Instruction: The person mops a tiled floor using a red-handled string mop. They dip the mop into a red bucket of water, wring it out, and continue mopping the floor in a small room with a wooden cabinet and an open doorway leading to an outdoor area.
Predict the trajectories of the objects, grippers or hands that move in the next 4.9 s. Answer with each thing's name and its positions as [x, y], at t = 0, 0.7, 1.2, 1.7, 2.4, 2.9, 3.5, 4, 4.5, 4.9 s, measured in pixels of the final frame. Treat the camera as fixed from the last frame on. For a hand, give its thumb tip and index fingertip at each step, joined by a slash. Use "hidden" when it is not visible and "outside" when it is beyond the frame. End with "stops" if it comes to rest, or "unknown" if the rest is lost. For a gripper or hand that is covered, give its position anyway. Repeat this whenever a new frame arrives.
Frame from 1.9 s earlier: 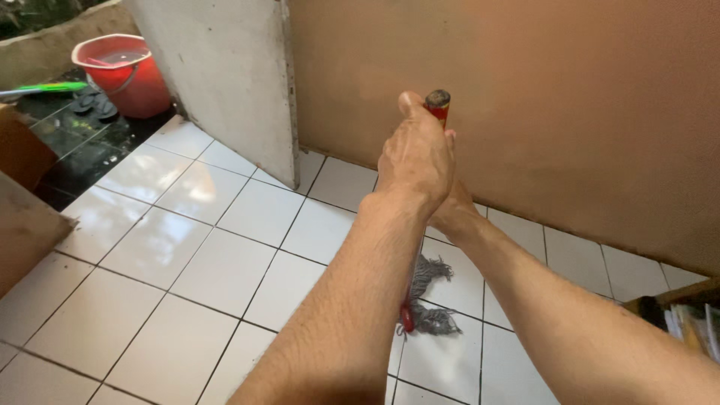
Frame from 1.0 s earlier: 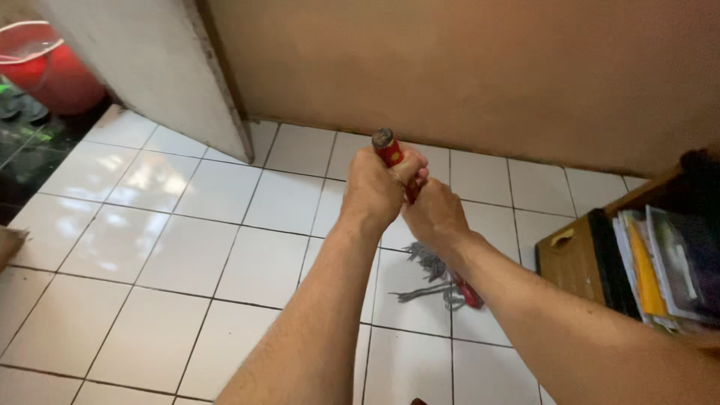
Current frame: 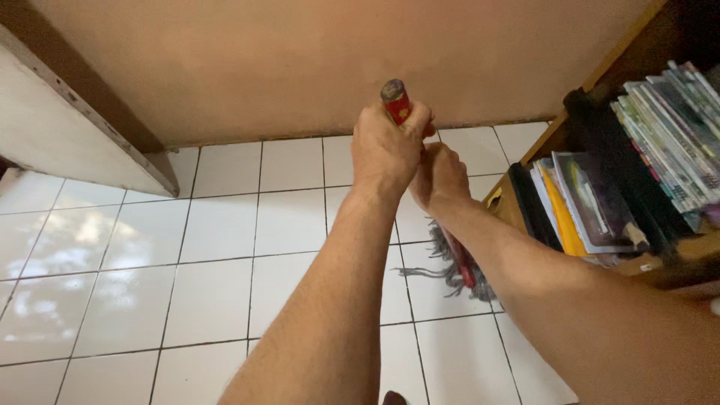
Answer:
red-handled string mop: [452, 243] [377, 305] outside [196, 386] outside outside outside outside outside outside
left hand: [422, 102]/[426, 127] [341, 163]/[344, 196] [134, 142]/[131, 182] [94, 186]/[121, 217] [450, 302]/[457, 315] [363, 326]/[370, 338] [97, 380]/[95, 377] [132, 404]/[67, 380] outside outside
right hand: [409, 158]/[418, 176] [349, 227]/[371, 231] [128, 249]/[150, 248] [153, 275]/[174, 289] [441, 331]/[452, 329] [370, 333]/[391, 354] outside outside outside outside

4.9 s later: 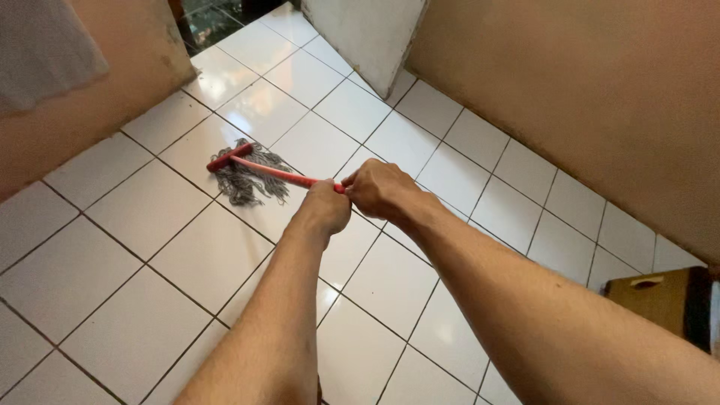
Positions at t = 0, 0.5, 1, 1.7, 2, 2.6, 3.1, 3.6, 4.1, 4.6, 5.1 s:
red-handled string mop: [283, 175] [389, 223] [416, 241] [199, 158] [103, 175] [111, 161] [217, 105] [118, 143] outside outside [123, 150]
left hand: [343, 199]/[344, 196] [433, 268]/[432, 233] [452, 267]/[457, 267] [262, 184]/[260, 180] [189, 181]/[193, 182] [197, 175]/[202, 178] [261, 145]/[267, 150] [184, 178]/[192, 185] [99, 214]/[111, 222] [92, 204]/[105, 214] [209, 169]/[214, 181]
right hand: [339, 189]/[341, 186] [465, 258]/[457, 252] [482, 292]/[502, 322] [257, 193]/[260, 205] [188, 195]/[192, 199] [192, 177]/[191, 168] [261, 148]/[255, 162] [175, 195]/[184, 212] [81, 253]/[100, 261] [78, 223]/[80, 223] [208, 174]/[203, 168]

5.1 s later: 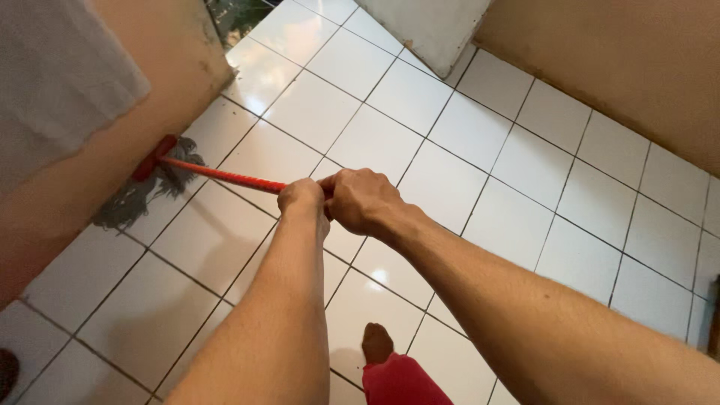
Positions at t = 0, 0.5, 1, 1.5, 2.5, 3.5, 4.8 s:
red-handled string mop: [227, 177] [277, 131] [301, 118] [196, 253] [327, 213] [210, 203] [403, 212]
left hand: [309, 185]/[309, 195] [350, 152]/[347, 158] [359, 159]/[367, 164] [299, 249]/[312, 253] [406, 234]/[382, 187] [333, 8]/[305, 58] outside/[469, 39]
right hand: [330, 203]/[316, 192] [369, 156]/[364, 152] [378, 176]/[359, 175] [283, 327]/[313, 327] [405, 232]/[395, 212] [276, 116]/[295, 81] [380, 100]/[405, 100]

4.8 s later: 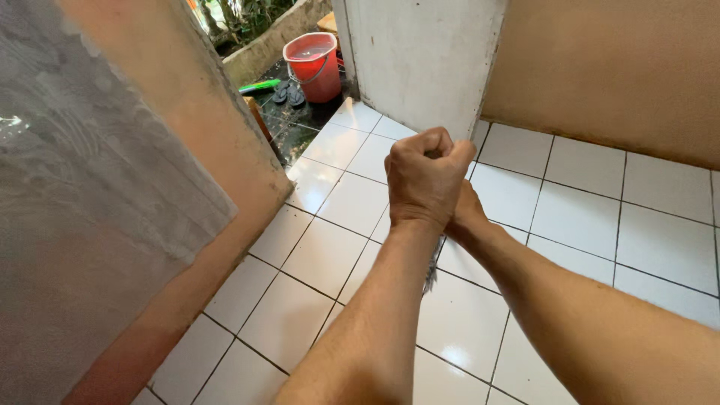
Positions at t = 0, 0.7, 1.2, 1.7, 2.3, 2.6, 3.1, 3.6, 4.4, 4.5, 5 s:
red-handled string mop: [432, 270] [499, 276] [560, 233] [605, 190] [497, 169] [421, 169] [352, 144] [377, 143] [582, 223] [615, 238] [591, 231]
left hand: [458, 147]/[438, 172] [552, 92]/[526, 106] [652, 99]/[628, 123] [633, 155]/[603, 170] [546, 151]/[519, 169] [460, 159]/[433, 186] [389, 130]/[375, 153] [413, 137]/[408, 161] [639, 237]/[612, 260] [673, 251]/[642, 273] [637, 230]/[614, 255]
right hand: [403, 201]/[420, 197] [464, 201]/[471, 220] [518, 182]/[537, 190] [560, 172]/[556, 181] [504, 200]/[515, 201] [437, 183]/[441, 194] [386, 151]/[389, 161] [405, 156]/[408, 162] [615, 261]/[616, 270] [634, 268]/[631, 276] [600, 257]/[603, 268]

